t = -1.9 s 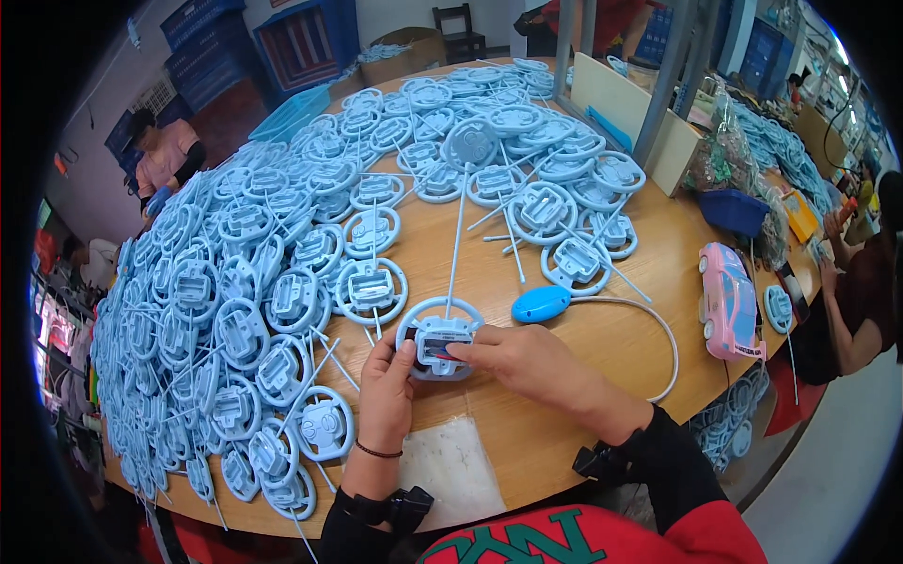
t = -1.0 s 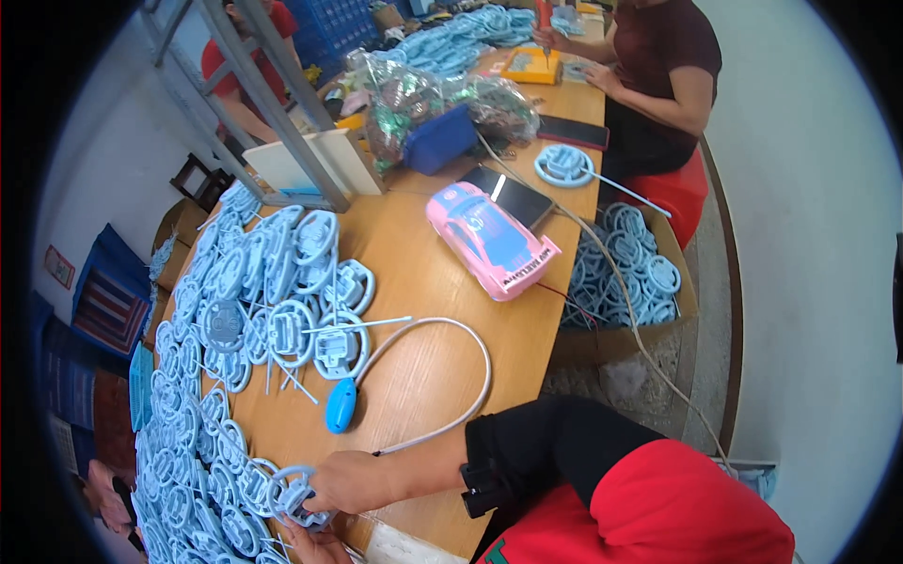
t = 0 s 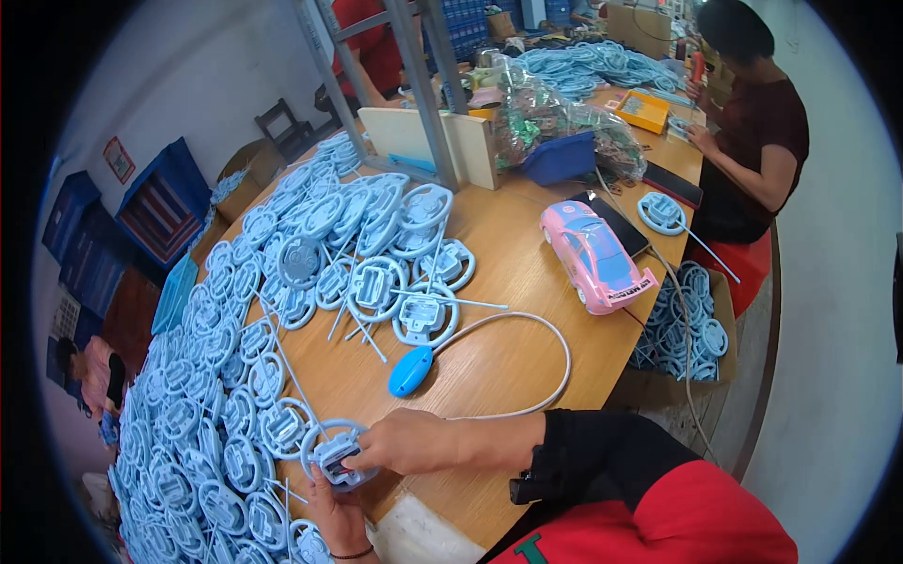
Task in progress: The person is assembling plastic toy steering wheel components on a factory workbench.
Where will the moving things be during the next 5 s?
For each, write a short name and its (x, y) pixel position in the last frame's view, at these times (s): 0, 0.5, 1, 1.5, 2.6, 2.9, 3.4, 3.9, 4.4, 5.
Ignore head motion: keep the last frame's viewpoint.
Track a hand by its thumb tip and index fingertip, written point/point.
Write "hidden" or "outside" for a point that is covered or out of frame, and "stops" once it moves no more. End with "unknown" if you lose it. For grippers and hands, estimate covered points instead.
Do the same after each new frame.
white test cable with blue pod and red and blue probes: (564, 381) (567, 378) (570, 372) (553, 371) (573, 356) stops
light blue toy steering wheel with antenna: (337, 454) (342, 461) (346, 452) (155, 401) hidden hidden hidden hidden hidden hidden
light blue toy steering wheel with antenna: (375, 288) (375, 288) (375, 288) (375, 288) (385, 290) (362, 325) (332, 405) (336, 423) (343, 421) hidden
left hand: (309, 472)/(318, 452) (310, 472)/(329, 453) (315, 466)/(335, 447) (160, 432)/(158, 409) (402, 291)/(373, 257) (367, 316)/(342, 309) (308, 413)/(312, 402) (312, 429)/(320, 417) (311, 426)/(336, 414) (343, 308)/(323, 278)
right hand: (378, 460)/(350, 465) (380, 464)/(353, 469) (385, 457)/(353, 462) (390, 452)/(352, 453) (385, 448)/(371, 447) (386, 441)/(365, 441) (383, 414)/(353, 411) (372, 427)/(347, 429) (374, 428)/(354, 428) (385, 426)/(367, 425)

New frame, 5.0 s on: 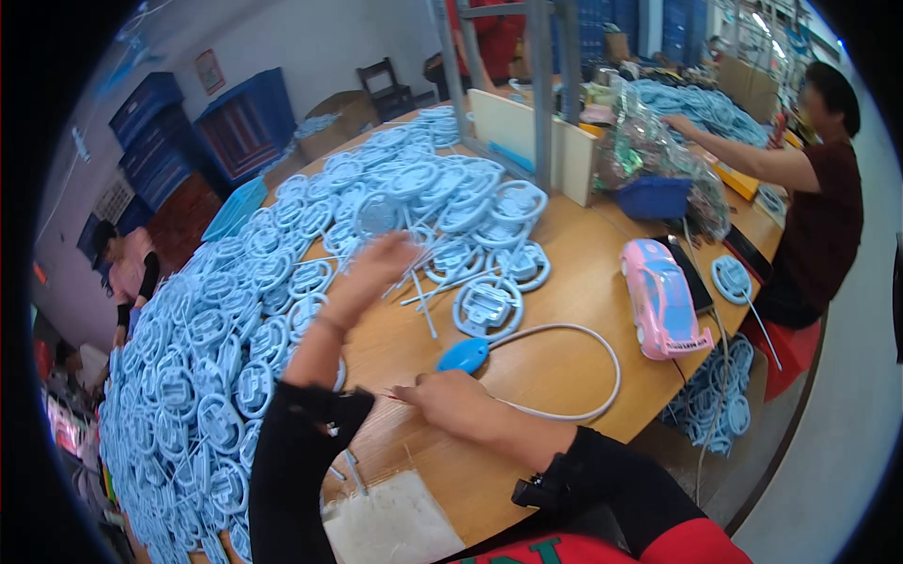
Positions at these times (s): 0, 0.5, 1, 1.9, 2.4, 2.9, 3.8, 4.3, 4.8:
light blue toy steering wheel with antenna: (487, 306) (491, 311) (373, 357) (392, 383) (381, 386) (380, 389) (383, 389) (382, 389) (390, 392)
left hand: (419, 275)/(406, 241) (485, 333)/(478, 294) (334, 357)/(335, 347) (361, 382)/(369, 373) (345, 383)/(362, 376) (345, 384)/(370, 375) (351, 387)/(367, 379) (350, 387)/(369, 380) (354, 392)/(367, 382)
right hand: (419, 399)/(402, 392) (432, 399)/(426, 391) (424, 395)/(400, 384) (424, 401)/(398, 394) (409, 403)/(390, 399) (408, 404)/(388, 403) (411, 405)/(394, 404) (410, 407)/(395, 400) (413, 416)/(409, 384)

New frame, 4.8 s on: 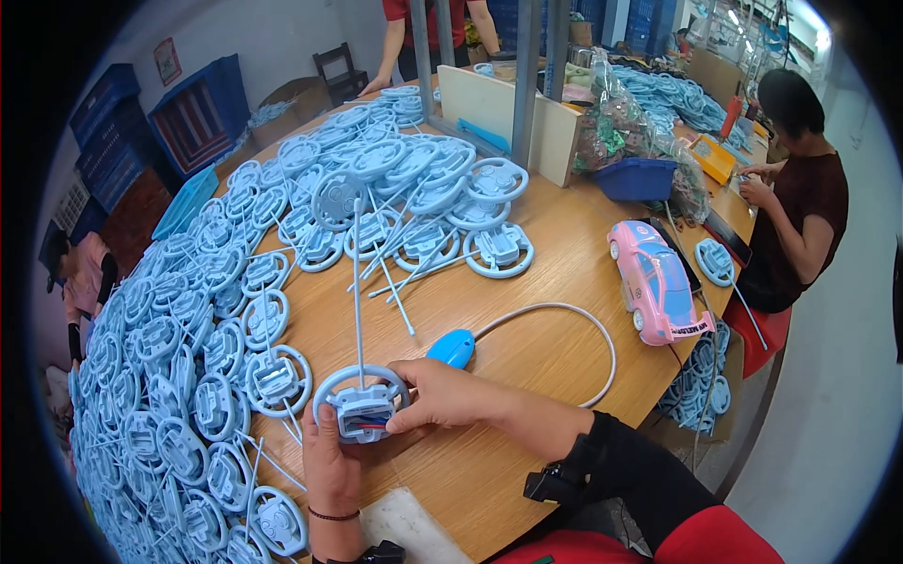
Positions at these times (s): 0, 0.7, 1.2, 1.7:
light blue toy steering wheel with antenna: (361, 403) (368, 403) (364, 404) (298, 380)
left hand: (320, 407)/(332, 392) (326, 405)/(339, 393) (326, 404)/(336, 393) (263, 381)/(269, 369)
right hand: (392, 428)/(381, 391) (395, 429)/(384, 394) (393, 429)/(385, 394) (399, 407)/(419, 390)

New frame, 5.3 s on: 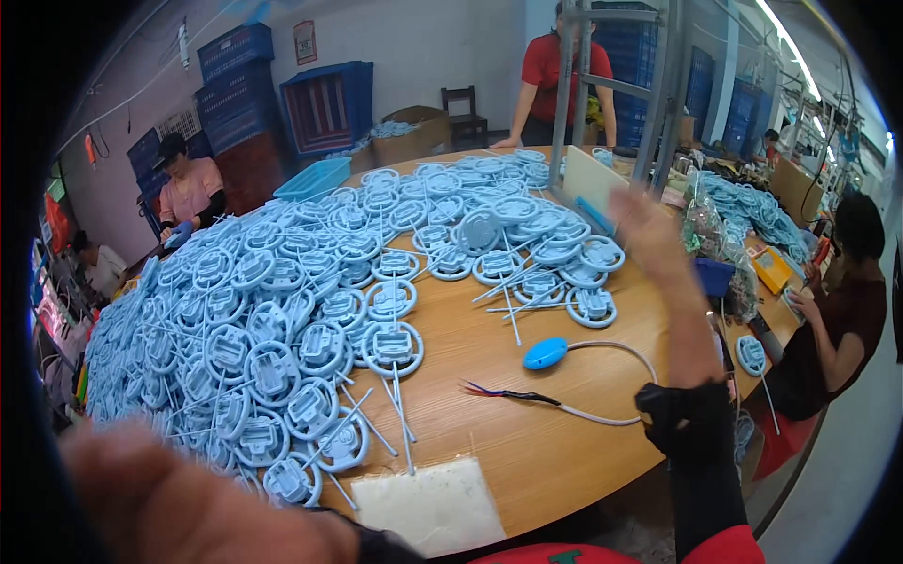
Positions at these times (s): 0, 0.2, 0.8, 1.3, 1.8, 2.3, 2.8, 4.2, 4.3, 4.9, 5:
white test cable with blue pod and red and blue probes: (649, 395) (649, 395) (649, 395) (649, 395) (479, 452) (636, 364) (665, 362) (685, 363) (685, 361) (674, 357) (674, 358)
light blue toy steering wheel with antenna: (591, 306) (581, 316) (551, 344) (447, 335) (430, 354) (448, 370) (462, 383) stops
left hand: (129, 502)/(78, 384) (534, 387)/(532, 350) (546, 368)/(547, 362) (444, 345)/(448, 335) (406, 350)/(412, 341) (420, 372)/(424, 363) (427, 382)/(433, 375) (413, 380)/(436, 378) (414, 380)/(438, 377) (412, 382)/(432, 377) (414, 383)/(429, 378)
right hand: (616, 229)/(615, 209) (592, 324)/(593, 294) (530, 331)/(526, 308) (497, 379)/(494, 355) (532, 401)/(521, 387) (515, 397)/(487, 389) (504, 406)/(480, 401) (493, 415)/(467, 407) stops

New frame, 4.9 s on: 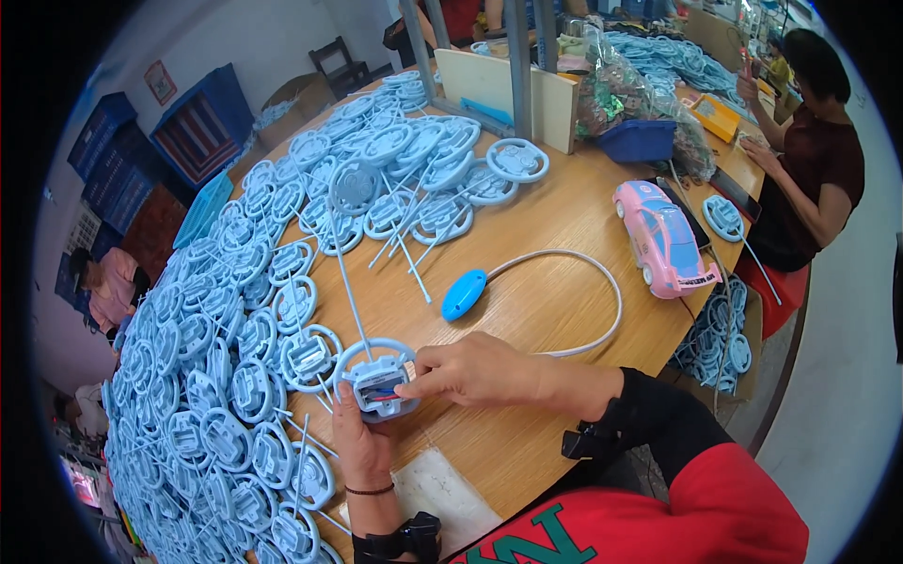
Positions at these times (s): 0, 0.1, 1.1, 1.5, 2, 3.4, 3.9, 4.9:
white test cable with blue pod and red and blue probes: (618, 313) (619, 313) (621, 315) (618, 310) (616, 293) stops
light blue toy steering wheel with antenna: (354, 186) (354, 186) (354, 186) (360, 179) (320, 324) (381, 375) (378, 373) hidden
left hand: (337, 387)/(358, 368) (340, 385)/(357, 370) (199, 250)/(229, 239) (327, 175)/(338, 189) (308, 313)/(298, 292) (346, 383)/(353, 371) (339, 382)/(366, 363) (356, 246)/(333, 229)
right hand: (437, 389)/(400, 394) (438, 389)/(401, 394) (444, 378)/(423, 377) (445, 373)/(419, 367) (442, 376)/(413, 378) (441, 380)/(405, 386) (437, 381)/(403, 386) (444, 361)/(425, 360)

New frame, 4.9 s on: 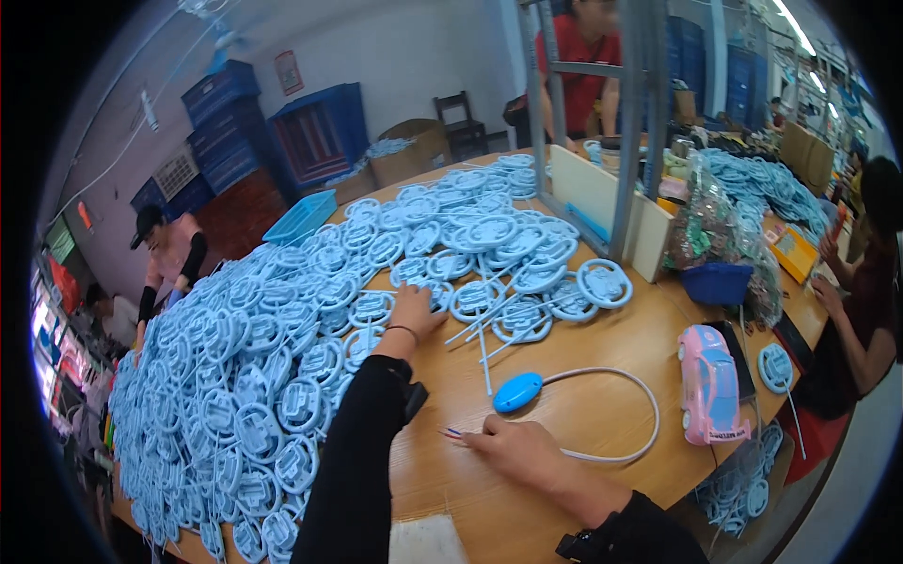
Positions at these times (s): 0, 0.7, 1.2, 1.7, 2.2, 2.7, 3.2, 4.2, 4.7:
white test cable with blue pod and red and blue probes: (655, 430) (643, 415) (633, 428) (644, 429) (650, 437) (653, 440) stops
light blue toy steering wheel with antenna: (429, 296) (471, 416) (443, 424) (438, 432) (434, 433) (440, 439) (439, 440) (455, 442) (459, 446)
left hand: (443, 314)/(426, 290) (471, 447)/(472, 411) (432, 421)/(448, 415) (414, 427)/(421, 417) (401, 429)/(418, 421) (401, 426)/(430, 422) (401, 427)/(424, 419) (421, 435)/(447, 428) (420, 442)/(438, 431)
right hand: (490, 446)/(473, 439) (521, 382)/(518, 387) (503, 413)/(498, 384) (496, 448)/(457, 439) (485, 455)/(447, 445) (478, 455)/(451, 451) (475, 457)/(450, 454) (473, 467)/(470, 435) (475, 472)/(465, 443)

